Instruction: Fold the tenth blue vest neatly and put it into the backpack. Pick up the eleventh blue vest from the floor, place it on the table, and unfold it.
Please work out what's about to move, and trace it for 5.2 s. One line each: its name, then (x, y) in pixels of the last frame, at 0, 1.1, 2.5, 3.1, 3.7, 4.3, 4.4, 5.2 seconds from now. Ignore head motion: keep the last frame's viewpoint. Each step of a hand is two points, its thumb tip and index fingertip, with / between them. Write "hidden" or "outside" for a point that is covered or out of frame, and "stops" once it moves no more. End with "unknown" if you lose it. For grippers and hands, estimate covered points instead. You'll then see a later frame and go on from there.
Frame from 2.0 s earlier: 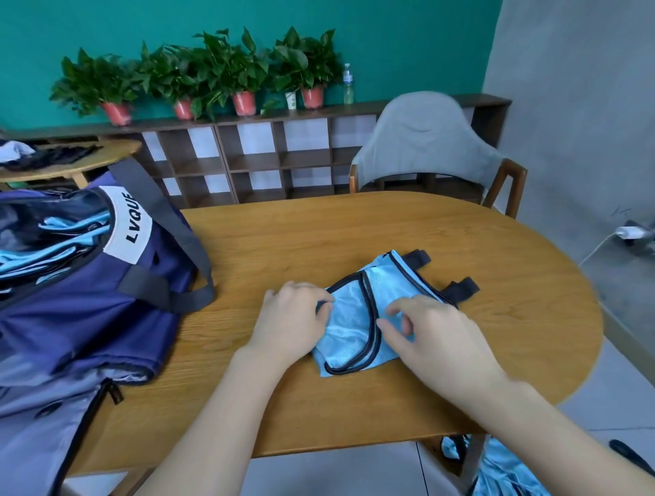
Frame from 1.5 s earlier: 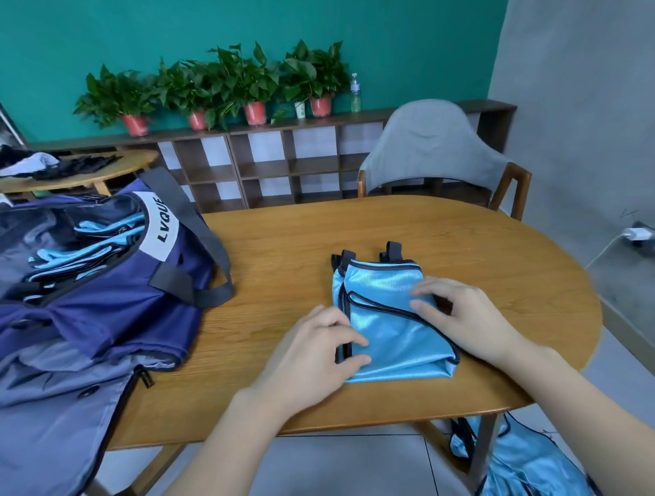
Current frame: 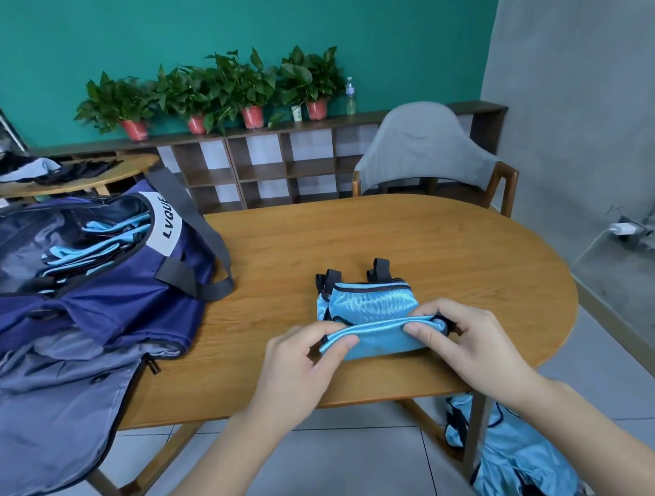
light blue vest with black trim: (377, 322) (369, 328) (308, 313) (90, 228) (130, 251) (112, 250) (108, 243) (108, 238)
left hand: (354, 337)/(351, 332) (356, 293)/(329, 330) (261, 307)/(282, 294) outside (81, 242)/(83, 247) (66, 242)/(62, 234) (62, 238)/(61, 228) (565, 442)/(568, 425)
right hand: (410, 328)/(411, 327) (382, 289)/(396, 281) (325, 313)/(339, 315) (85, 213)/(77, 209) (129, 238)/(129, 245) (97, 240)/(114, 231) (88, 239)/(103, 230) (573, 443)/(578, 467)

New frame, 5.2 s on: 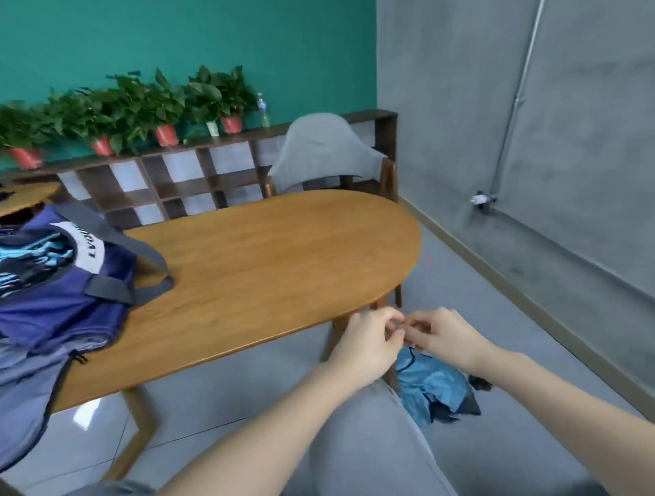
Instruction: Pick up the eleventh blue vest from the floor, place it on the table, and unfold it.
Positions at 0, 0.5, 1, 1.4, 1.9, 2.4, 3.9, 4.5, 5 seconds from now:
light blue vest with black trim: (430, 382) (430, 382) (430, 382) (425, 381) (431, 363) (455, 347) (273, 245) (278, 258) (270, 244)
left hand: (400, 331)/(404, 322) (438, 363)/(433, 356) (442, 375)/(434, 369) (433, 376)/(426, 370) (439, 353)/(433, 338) (463, 283)/(460, 266) (214, 182)/(217, 177) (279, 289)/(266, 266) (289, 250)/(277, 230)
right hand: (405, 331)/(408, 344) (476, 386)/(484, 398) (458, 391)/(457, 394) (452, 396)/(454, 397) (457, 341)/(459, 342) (474, 244)/(476, 246) (304, 174)/(304, 162) (284, 289)/(288, 272) (281, 237)/(281, 241)

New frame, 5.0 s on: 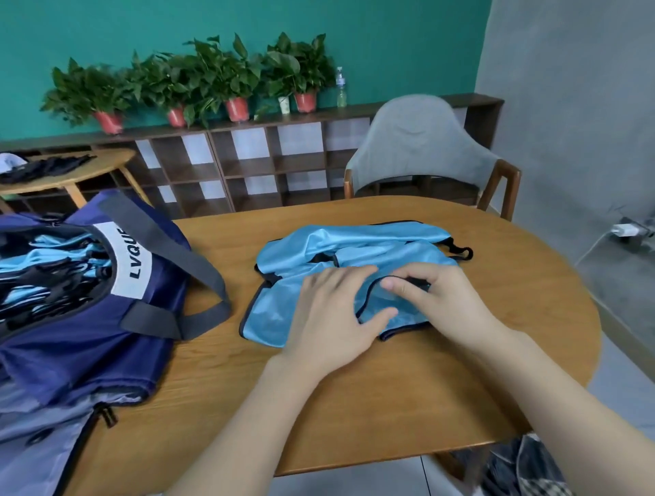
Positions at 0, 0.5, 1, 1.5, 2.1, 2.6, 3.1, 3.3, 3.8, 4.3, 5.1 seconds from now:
light blue vest with black trim: (353, 274) (363, 277) (365, 308) (367, 322) (379, 312) (381, 304) (365, 312) (367, 316) (371, 318) (375, 314) (371, 321)
left hand: (394, 305)/(376, 268) (324, 305)/(326, 294) (250, 387)/(279, 384) (270, 383)/(294, 379) (345, 282)/(356, 275) (349, 265)/(358, 256) (373, 293)/(395, 238) (387, 317)/(409, 290) (394, 308)/(388, 305) (315, 326)/(306, 326) (244, 375)/(260, 386)
right hand: (385, 284)/(382, 287) (439, 297)/(431, 287) (509, 360)/(479, 354) (480, 327)/(458, 322) (377, 229)/(378, 222) (373, 210)/(372, 214) (393, 300)/(381, 275) (403, 319)/(396, 302) (406, 312)/(406, 312) (450, 314)/(452, 305) (503, 356)/(478, 359)

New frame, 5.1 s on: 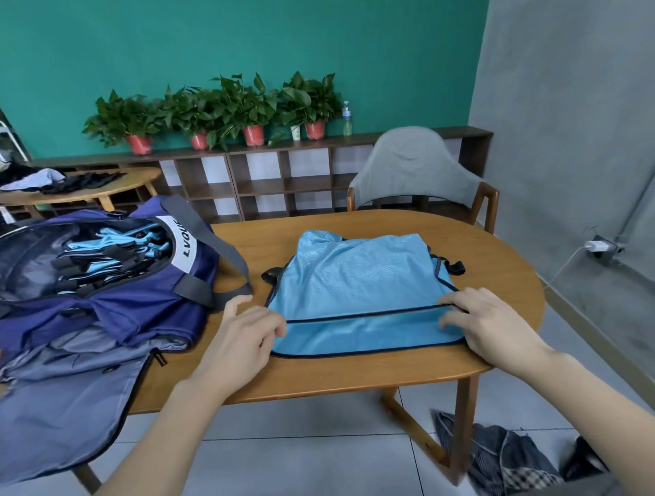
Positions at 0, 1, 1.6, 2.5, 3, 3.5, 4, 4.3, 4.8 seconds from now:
light blue vest with black trim: (363, 295) (366, 323) (395, 205) (410, 142) (391, 175) (393, 244) (364, 253) (362, 231) outside
left hand: (265, 331)/(278, 335) (263, 392)/(265, 389) outside unknown
right hand: (465, 324)/(445, 324) (487, 365)/(482, 360) outside outside unknown

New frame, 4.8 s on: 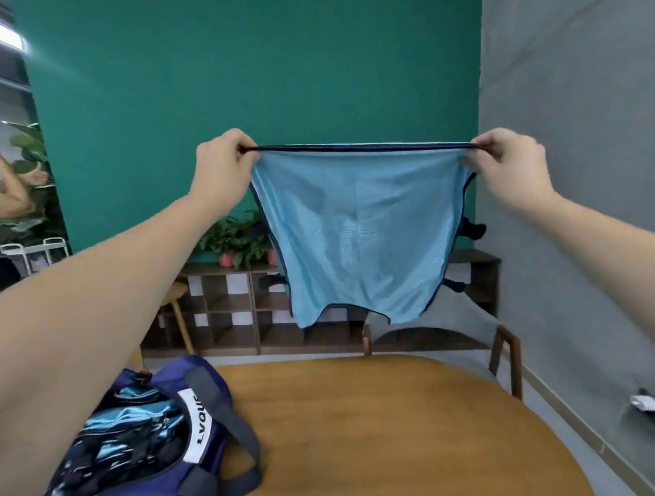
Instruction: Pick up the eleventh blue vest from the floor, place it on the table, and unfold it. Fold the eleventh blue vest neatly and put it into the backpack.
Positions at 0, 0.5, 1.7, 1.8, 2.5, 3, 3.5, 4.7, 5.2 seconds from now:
light blue vest with black trim: (360, 230) (365, 475) (391, 484) (390, 477) (393, 480) outside outside outside outside
left hand: (250, 153)/(251, 153) outside (287, 465)/(293, 460) (289, 467)/(293, 453) outside/(347, 480) outside (314, 428)/(302, 409) outside/(346, 473) outside
right hand: (469, 155)/(468, 150) outside (479, 447)/(480, 448) (480, 445)/(477, 433) outside/(482, 473) (425, 484)/(428, 457) (335, 419)/(335, 416) (406, 461)/(407, 448) outside

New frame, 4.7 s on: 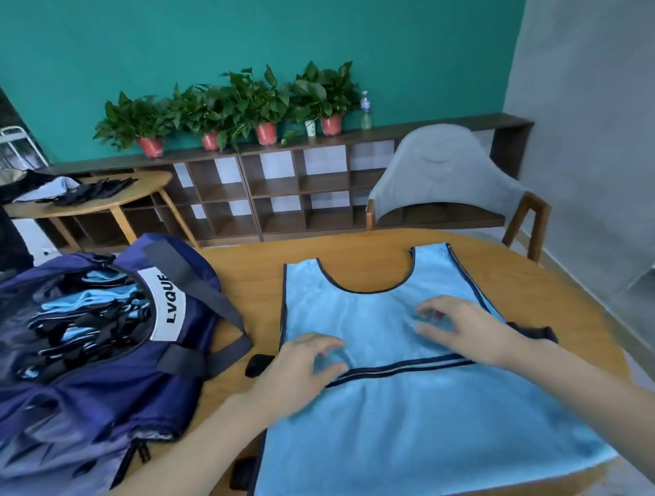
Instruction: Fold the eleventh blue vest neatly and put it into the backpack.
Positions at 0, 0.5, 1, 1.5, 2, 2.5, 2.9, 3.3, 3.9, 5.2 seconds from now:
light blue vest with black trim: (399, 373) (411, 380) (415, 382) (422, 388) (396, 330) (394, 319) (386, 309) (391, 312) (387, 306) (401, 369)
left hand: (348, 367)/(347, 342) (339, 396)/(343, 368) (338, 393)/(330, 388) (310, 391)/(283, 406) (297, 273)/(300, 276) (298, 253)/(301, 257) (323, 264)/(297, 247) (355, 318)/(331, 295) (316, 267)/(307, 254) (326, 429)/(305, 445)
right hand: (415, 329)/(415, 317) (499, 382)/(496, 363) (513, 358)/(517, 361) (529, 358)/(542, 360) (466, 257)/(466, 256) (464, 241)/(462, 244) (433, 246)/(443, 230) (456, 286)/(474, 271) (427, 288)/(431, 276) (499, 488)/(483, 434)

